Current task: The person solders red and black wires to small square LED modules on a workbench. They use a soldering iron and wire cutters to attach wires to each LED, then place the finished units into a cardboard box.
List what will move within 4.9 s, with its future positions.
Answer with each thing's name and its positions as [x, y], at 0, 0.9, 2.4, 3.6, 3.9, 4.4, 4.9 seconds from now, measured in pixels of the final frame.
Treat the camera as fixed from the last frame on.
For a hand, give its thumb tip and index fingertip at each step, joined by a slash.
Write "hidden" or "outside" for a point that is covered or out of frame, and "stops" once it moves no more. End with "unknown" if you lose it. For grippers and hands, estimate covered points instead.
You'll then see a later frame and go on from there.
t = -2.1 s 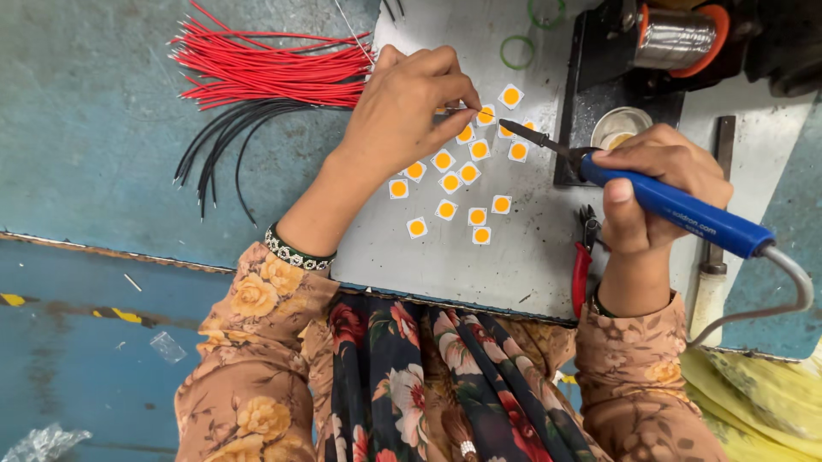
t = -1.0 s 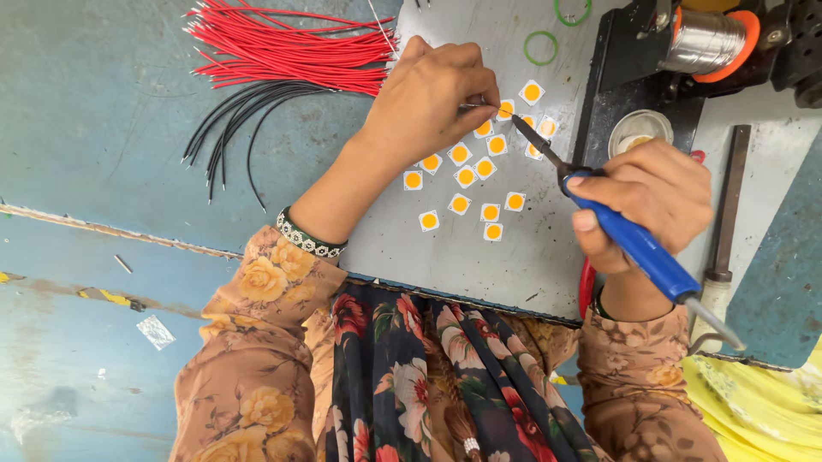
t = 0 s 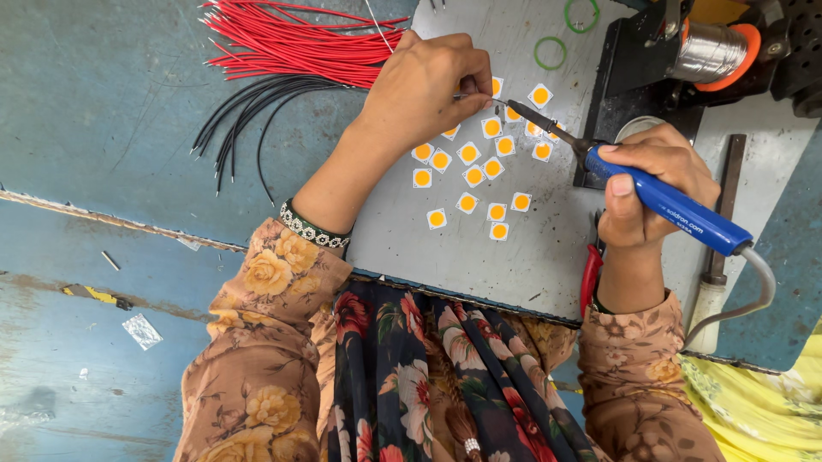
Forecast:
blue soldering iron: [642, 186] [644, 182] [801, 158] stops
silver solder wire strand: [443, 85] [446, 85] [410, 15] outside stops
bunch of black wires: [250, 98] [250, 98] [250, 98] [290, 132] [275, 138] [323, 130] [338, 154]
left hand: [485, 102]/[477, 93] [488, 100]/[480, 90] [465, 19]/[455, 6] [288, 133]/[271, 112] [268, 136]/[256, 118] [327, 114]/[326, 101] [366, 99]/[373, 9]
right hand: [616, 174]/[618, 151] [621, 173]/[623, 148] [655, 245]/[698, 223] [610, 302]/[618, 292] [601, 293]/[607, 284] [616, 281]/[618, 276] [611, 270]/[613, 268]

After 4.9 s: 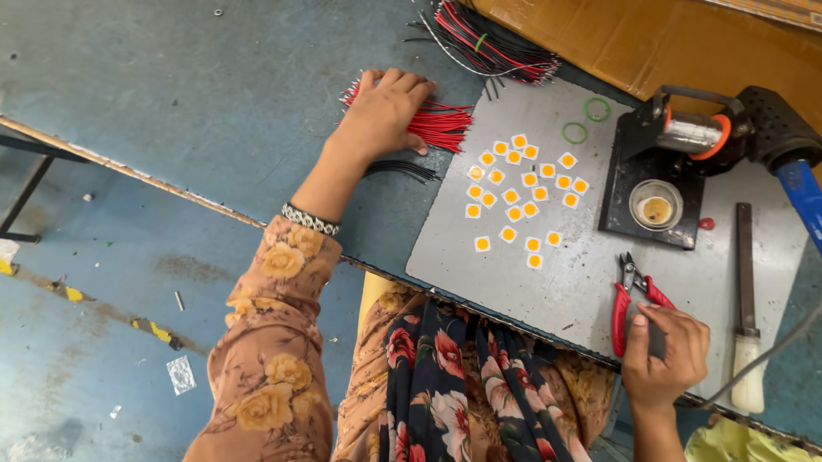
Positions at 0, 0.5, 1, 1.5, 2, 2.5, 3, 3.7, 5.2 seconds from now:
blue soldering iron: [799, 190] [799, 190] [799, 190] [799, 190] [786, 195] [765, 214] [714, 288] [695, 315] [557, 285]
single red wire: hidden hidden [423, 104] [424, 104] [449, 224] [430, 234] [436, 254] [445, 249] [432, 237]
left hand: [422, 149]/[434, 87] [427, 117]/[432, 109] [434, 103]/[434, 105] [438, 112]/[440, 104] [473, 231]/[471, 223] [460, 235]/[464, 227] [468, 258]/[467, 245] [482, 263]/[479, 241] [470, 260]/[468, 258]
right hand: [639, 313]/[641, 310] [641, 315]/[643, 312] [646, 311]/[648, 310] [724, 251]/[770, 240] [770, 195]/[791, 183] outside/[791, 337] [780, 351]/[759, 314] [764, 370]/[757, 335] [585, 346]/[592, 325]

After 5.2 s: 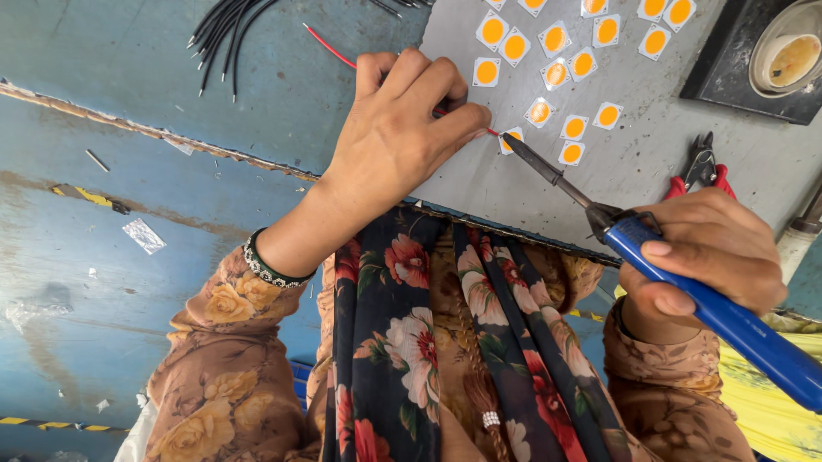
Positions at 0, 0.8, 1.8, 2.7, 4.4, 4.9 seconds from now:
blue soldering iron: [655, 261] [639, 278] [647, 268] [698, 268] [805, 207] [802, 198]
left hand: [472, 131]/[468, 127] [452, 128]/[473, 123] [449, 127]/[472, 123] [455, 120]/[471, 119] unknown
right hand: [647, 292]/[661, 251] [615, 283]/[625, 245] [653, 292]/[660, 237] [741, 295]/[738, 265] [820, 269]/outside [812, 232]/outside

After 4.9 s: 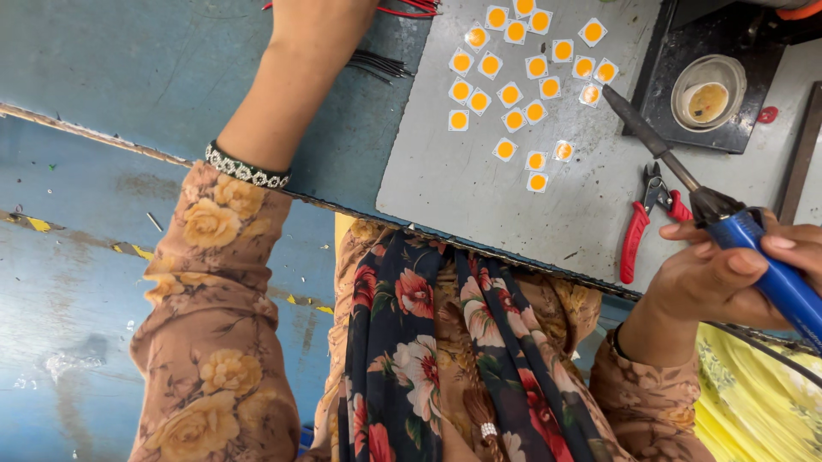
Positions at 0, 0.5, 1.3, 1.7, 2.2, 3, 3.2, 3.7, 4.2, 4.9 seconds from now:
blue soldering iron: [735, 231] [730, 235] [727, 245] [715, 248] [691, 254] [618, 285] [613, 287] [600, 293] [573, 297] [590, 298]
single red wire: hidden hidden [407, 184] [401, 175] [357, 142] [402, 160] [402, 161] stops
square LED module: [459, 121] [459, 121] [465, 164] [467, 175] [484, 194] stops
right hand: [750, 258]/[799, 236] [759, 260]/[792, 235] [767, 263]/[786, 245] [756, 265]/[784, 245] [716, 267]/[744, 251] [601, 290]/[622, 267] [595, 293]/[618, 272] [575, 302]/[603, 276] [541, 291]/[565, 275] [558, 285]/[588, 275]

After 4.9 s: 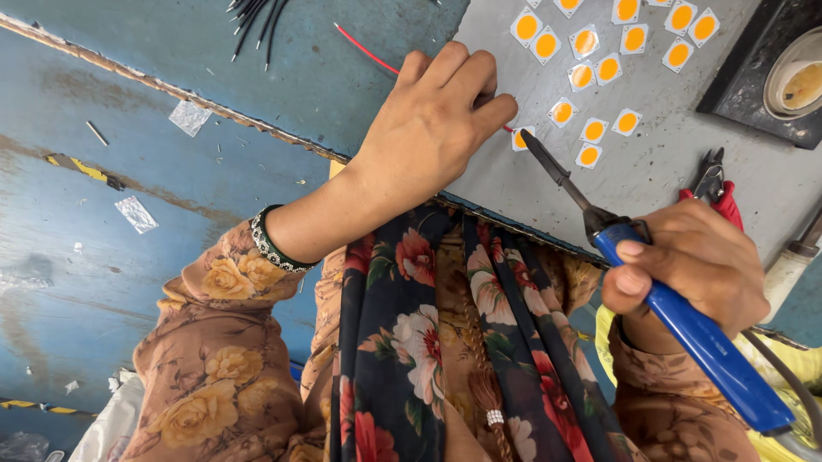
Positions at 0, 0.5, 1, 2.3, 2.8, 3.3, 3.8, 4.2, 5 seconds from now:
blue soldering iron: [646, 276] [630, 270] [702, 260] [803, 231] [814, 242] outside hidden hidden hidden
red-handled wire cutters: [710, 189] [710, 189] [710, 189] [710, 189] [710, 189] [710, 189] [710, 189] [716, 187] [620, 216]
single red wire: hidden hidden hidden hidden outside [471, 33] [470, 119] [500, 118] [503, 134]
right hand: [614, 258]/[643, 249] [590, 243]/[615, 243] [733, 267]/[731, 262] outside outside outside outside [621, 210]/[729, 176] [587, 234]/[616, 185]

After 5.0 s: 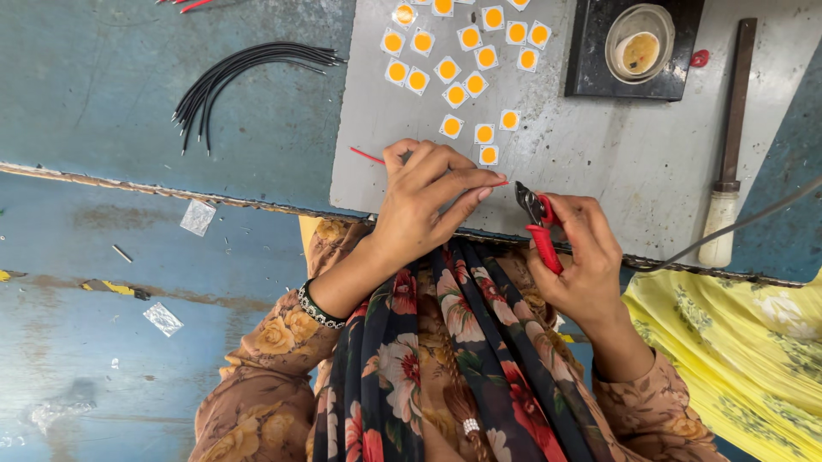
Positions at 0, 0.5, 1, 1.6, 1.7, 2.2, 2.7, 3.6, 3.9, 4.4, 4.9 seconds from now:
red-handled wire cutters: [543, 221] [541, 221] [540, 221] [537, 223] [537, 223] [539, 224] [538, 224] [621, 184] [647, 170] stops
single red wire: [430, 176] [430, 175] [430, 174] [432, 176] [432, 176] [433, 176] [433, 176] [433, 174] [418, 160] [407, 169] [426, 178]
square LED module: [488, 155] [488, 155] [488, 155] [488, 155] [488, 155] [488, 155] [488, 155] [488, 155] [488, 155] [488, 155] [510, 167]
left hand: [488, 194]/[499, 179] [485, 193]/[498, 180] [481, 196]/[497, 181] [482, 196]/[497, 182] [483, 196]/[498, 183] [482, 196]/[497, 183] [483, 197]/[498, 184] [489, 193]/[495, 180] [477, 174]/[480, 161] [468, 175]/[469, 163] [488, 185]/[491, 175]
right hand: [539, 242]/[544, 194] [539, 242]/[543, 197] [538, 244]/[541, 194] [537, 243]/[539, 196] [537, 243]/[539, 198] [538, 247]/[538, 197] [537, 245]/[537, 197] [594, 204]/[639, 165] [734, 117]/outside outside/[821, 52] outside/[814, 206]

